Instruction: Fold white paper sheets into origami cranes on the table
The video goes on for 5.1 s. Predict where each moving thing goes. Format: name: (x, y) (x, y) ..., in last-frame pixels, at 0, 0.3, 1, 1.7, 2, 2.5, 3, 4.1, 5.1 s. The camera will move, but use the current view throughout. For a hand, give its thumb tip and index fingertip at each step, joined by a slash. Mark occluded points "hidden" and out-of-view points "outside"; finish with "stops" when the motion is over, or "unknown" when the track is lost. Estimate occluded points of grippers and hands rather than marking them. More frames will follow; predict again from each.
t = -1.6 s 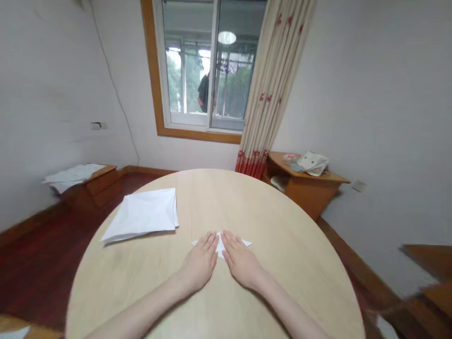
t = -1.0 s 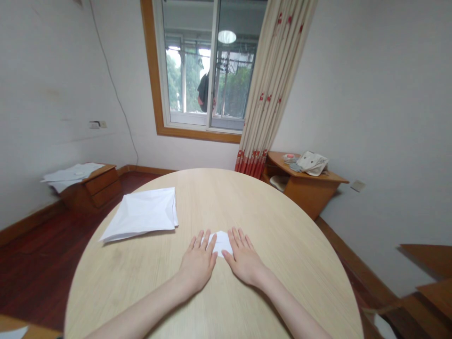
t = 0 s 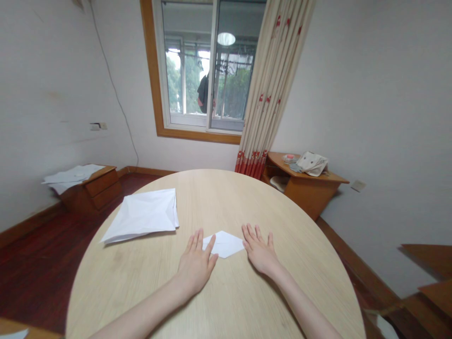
left hand: (216, 254)/(214, 236) (216, 255)/(213, 236) (216, 256)/(219, 237) (217, 254)/(218, 250) (218, 251)/(219, 250) (217, 251)/(218, 251) (215, 251)/(214, 253) (219, 251)/(211, 253) (213, 255)/(212, 249)
right hand: (245, 240)/(243, 226) (249, 239)/(247, 225) (234, 252)/(221, 236) (234, 256)/(223, 241) (234, 254)/(228, 253) (231, 249)/(228, 254) (231, 248)/(227, 252) (227, 251)/(228, 253) (234, 255)/(229, 250)

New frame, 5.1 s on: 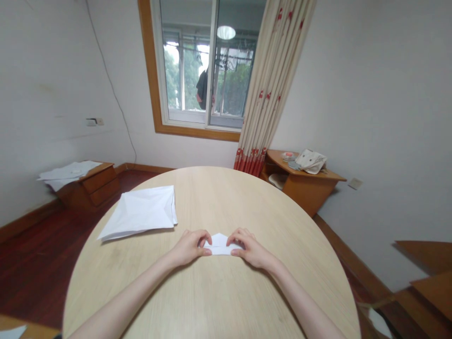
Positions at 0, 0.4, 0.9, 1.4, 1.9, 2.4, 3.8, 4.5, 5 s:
left hand: (211, 252)/(210, 246) (210, 251)/(211, 246) (213, 253)/(220, 254) (220, 259)/(223, 256) (219, 253)/(218, 254) (219, 249)/(215, 247) (208, 245)/(216, 244) (210, 247)/(221, 249) (212, 249)/(220, 250)
right hand: (232, 251)/(227, 247) (232, 251)/(226, 243) (232, 253)/(222, 242) (231, 244)/(217, 238) (234, 247)/(219, 243) (235, 246)/(220, 245) (229, 250)/(220, 252) (224, 251)/(223, 256) (226, 250)/(224, 253)

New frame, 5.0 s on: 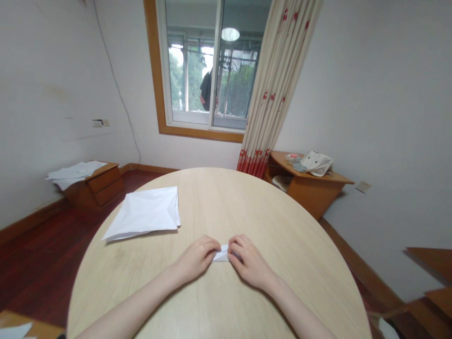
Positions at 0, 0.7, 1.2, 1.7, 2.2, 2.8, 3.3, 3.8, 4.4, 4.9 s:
left hand: (215, 252)/(223, 253) (219, 255)/(222, 253) (222, 256)/(222, 250) (221, 261)/(222, 251) (219, 261)/(221, 252) (218, 260)/(225, 257) (219, 260)/(225, 261) (220, 260)/(225, 260) (219, 255)/(224, 258) (218, 255)/(222, 259)
right hand: (230, 254)/(228, 257) (229, 252)/(229, 255) (229, 253)/(229, 254) (231, 255)/(232, 253) (240, 253)/(237, 248) (239, 256)/(227, 258) (237, 257)/(227, 258) (231, 259)/(228, 258) (229, 254)/(227, 258) (228, 253)/(226, 259)

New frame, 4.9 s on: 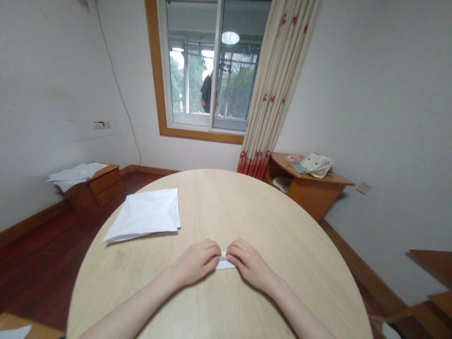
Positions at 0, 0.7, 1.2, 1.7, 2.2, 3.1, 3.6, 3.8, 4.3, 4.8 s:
left hand: (218, 257)/(222, 261) (218, 253)/(219, 253) (217, 254)/(211, 252) (218, 257)/(213, 252) (220, 251)/(216, 252) (218, 258)/(220, 258) stops
right hand: (228, 255)/(227, 262) (229, 253)/(227, 254) (228, 252)/(230, 251) (230, 251)/(231, 252) (228, 250)/(227, 253) (225, 259)/(225, 261) stops

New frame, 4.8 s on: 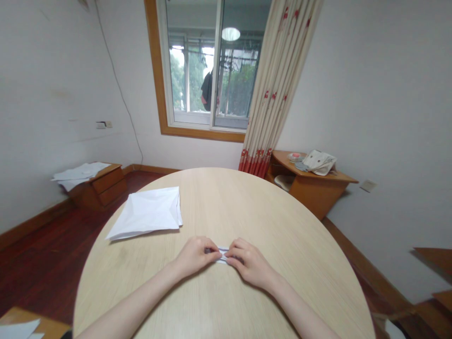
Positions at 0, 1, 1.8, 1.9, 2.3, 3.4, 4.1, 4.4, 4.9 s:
folded white origami paper: (223, 256) (221, 256) (221, 257) (221, 256) (222, 257) (221, 246) (221, 247) (223, 253) (221, 260)
left hand: (220, 254)/(219, 257) (215, 258)/(223, 255) (215, 260)/(221, 250) (215, 260)/(220, 246) (217, 260)/(223, 254) (216, 251)/(221, 237) (219, 251)/(223, 237) (216, 249)/(220, 233) (216, 246)/(219, 247)
right hand: (227, 257)/(224, 261) (227, 258)/(224, 261) (229, 250)/(226, 257) (230, 250)/(227, 254) (229, 252)/(224, 255) (223, 260)/(221, 238) (228, 254)/(219, 240) (230, 256)/(218, 247) (231, 258)/(219, 258)

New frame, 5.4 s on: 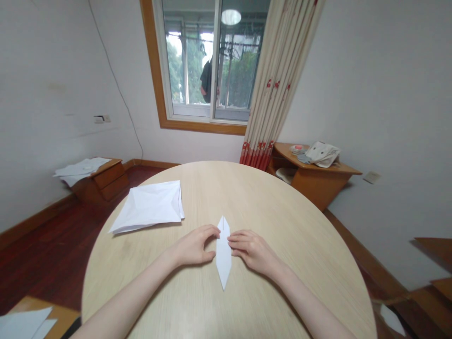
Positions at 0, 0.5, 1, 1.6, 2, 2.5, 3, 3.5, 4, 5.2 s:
left hand: (212, 253)/(223, 241) (213, 255)/(223, 240) (211, 251)/(222, 240) (217, 254)/(224, 241) (219, 248)/(223, 243) (220, 243)/(220, 243) (219, 245)/(223, 230) (221, 245)/(222, 240) stops
right hand: (229, 252)/(222, 247) (229, 253)/(222, 247) (229, 252)/(223, 244) (229, 252)/(223, 246) (230, 248)/(224, 246) (230, 242)/(226, 248) (231, 244)/(231, 244) (232, 243)/(227, 230) (227, 246)/(223, 232) (231, 239)/(233, 246)

